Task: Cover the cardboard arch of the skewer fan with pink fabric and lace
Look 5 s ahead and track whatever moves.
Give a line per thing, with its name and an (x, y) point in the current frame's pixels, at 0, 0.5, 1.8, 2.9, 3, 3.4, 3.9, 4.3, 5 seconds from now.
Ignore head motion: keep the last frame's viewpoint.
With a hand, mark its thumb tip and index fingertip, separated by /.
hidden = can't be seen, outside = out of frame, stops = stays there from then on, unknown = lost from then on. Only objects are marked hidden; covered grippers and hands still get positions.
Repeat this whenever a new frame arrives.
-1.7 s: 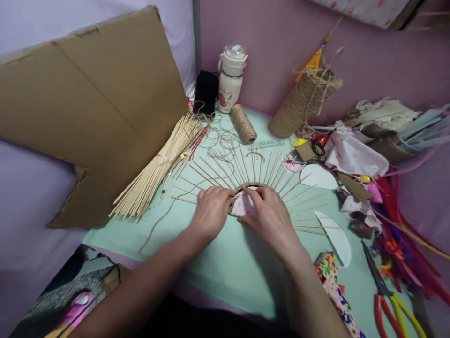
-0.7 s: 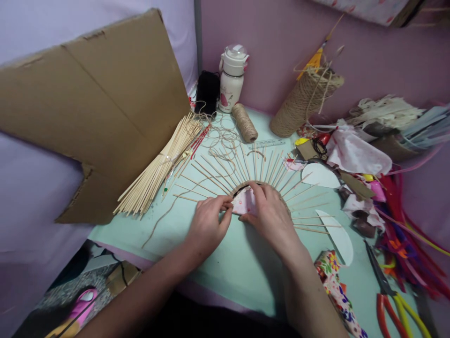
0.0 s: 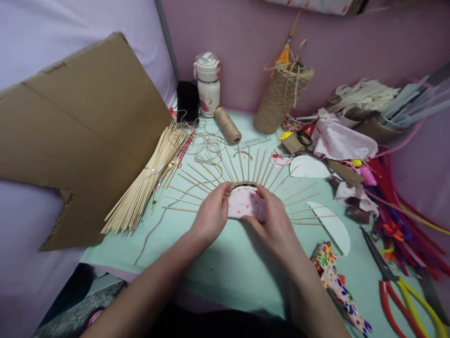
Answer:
skewer fan with pink fabric semicircle: (245, 201) (246, 200) (246, 201) (241, 203) (240, 203) (237, 205) (236, 209) (237, 208) (247, 198)
left hand: (231, 196)/(238, 184) (233, 200)/(243, 186) (234, 217)/(236, 189) (237, 214)/(233, 180) (237, 214)/(233, 181) (237, 213)/(229, 180) (232, 215)/(223, 186) (230, 212)/(223, 188) (228, 212)/(223, 190)
right hand: (255, 213)/(264, 186) (257, 214)/(262, 190) (265, 216)/(274, 190) (241, 214)/(237, 184) (242, 214)/(238, 185) (244, 215)/(227, 189) (244, 221)/(223, 193) (243, 222)/(222, 196) (267, 189)/(264, 160)

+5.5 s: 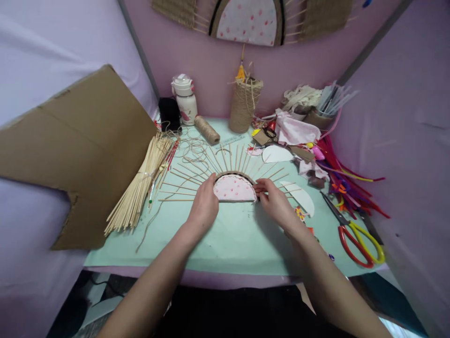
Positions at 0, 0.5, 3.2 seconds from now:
left hand: (218, 194)/(222, 173) (208, 185)/(208, 169) unknown
right hand: (270, 193)/(264, 181) (281, 187)/(278, 177) outside

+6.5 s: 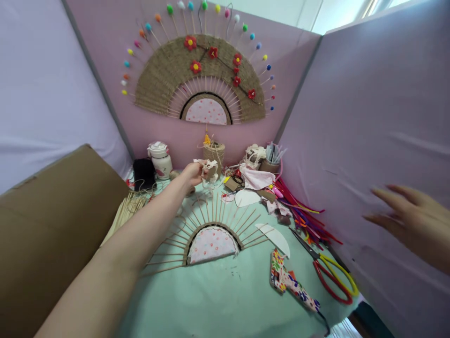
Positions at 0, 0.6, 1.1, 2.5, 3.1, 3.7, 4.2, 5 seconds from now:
white lace strip: (210, 168) (199, 160) (188, 159) (201, 180) (185, 193) (238, 299) (207, 277) outside
left hand: (216, 160)/(216, 159) (187, 156)/(188, 151) (193, 152)/(196, 149) (209, 173)/(215, 170) (171, 180)/(179, 175) outside (215, 276)/(213, 273) (188, 278)/(179, 267)
right hand: (346, 200)/(347, 182) (259, 163)/(263, 167) (265, 170)/(270, 169) (230, 190)/(223, 178) (233, 212)/(231, 218) (247, 238)/(247, 240) (207, 282)/(218, 286) outside

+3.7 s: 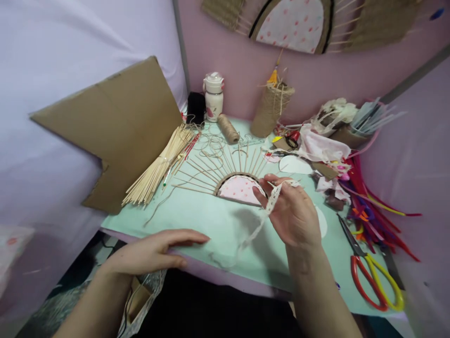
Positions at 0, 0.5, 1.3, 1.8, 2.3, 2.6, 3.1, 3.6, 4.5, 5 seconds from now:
white lace strip: (259, 225) (231, 203) (196, 246) (200, 251) (201, 250) (202, 252) (204, 250) (214, 242) (221, 207) (252, 162)
left hand: (197, 264)/(214, 242) (239, 204)/(237, 203) (218, 193)/(212, 185) (228, 204)/(226, 204) (232, 206)/(232, 210) (232, 207)/(231, 206) (231, 204)/(225, 201) (223, 196)/(225, 193) (228, 190)/(222, 181) (250, 157)/(249, 161)
right hand: (289, 182)/(285, 186) (231, 206)/(239, 213) (222, 249)/(221, 242) (229, 204)/(229, 207) (231, 198)/(231, 203) (234, 198)/(232, 200) (240, 193)/(235, 193) (234, 184)/(234, 180) (224, 205)/(221, 191) (267, 178)/(259, 183)

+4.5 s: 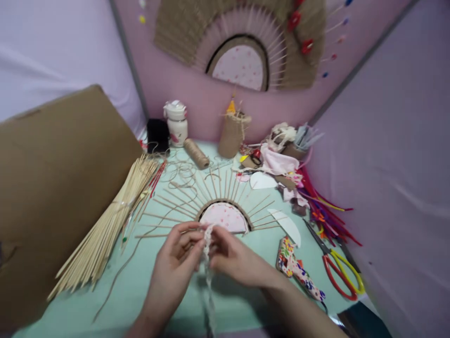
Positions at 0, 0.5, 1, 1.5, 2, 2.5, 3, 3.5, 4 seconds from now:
white lace strip: (208, 263) (235, 202) (248, 170) hidden hidden hidden hidden hidden hidden
long white lace strip: hidden hidden hidden (332, 104) (336, 88) (300, 65) (245, 219) (229, 250) (210, 274)
frayed white lace scrap: hidden hidden hidden hidden hidden (286, 197) (271, 226) (283, 242) (273, 289)
left hand: (213, 238)/(204, 226) (233, 199)/(230, 199) (262, 160)/(255, 160) (287, 117)/(283, 120) (360, 83)/(347, 88) (301, 182)/(293, 175) (288, 213)/(273, 211) (260, 231)/(247, 227) (230, 241)/(225, 238)
right hand: (211, 261)/(205, 239) (253, 218)/(246, 224) (282, 168)/(279, 166) (365, 91)/(358, 97) (359, 42)/(365, 52) outside/(342, 9) (277, 195)/(269, 191) (320, 245)/(310, 235) (324, 278)/(304, 267)

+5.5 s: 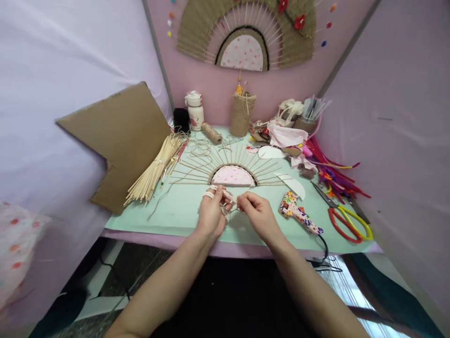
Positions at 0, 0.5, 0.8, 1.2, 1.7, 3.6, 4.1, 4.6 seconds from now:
long white lace strip: (220, 196) (212, 194) (215, 195) (214, 200) (216, 213) (194, 198) (210, 209) (134, 156)
frayed white lace scrap: (233, 208) (364, 219) (328, 179) (304, 153) (313, 133) hidden hidden hidden
left hand: (231, 178)/(229, 188) (217, 177)/(216, 180) (224, 179)/(220, 178) (233, 189)/(231, 197) (242, 212)/(239, 220) (264, 216)/(269, 212) (197, 200)/(197, 202) (109, 142)/(112, 149)
right hand: (246, 194)/(249, 208) (394, 201)/(380, 223) unknown

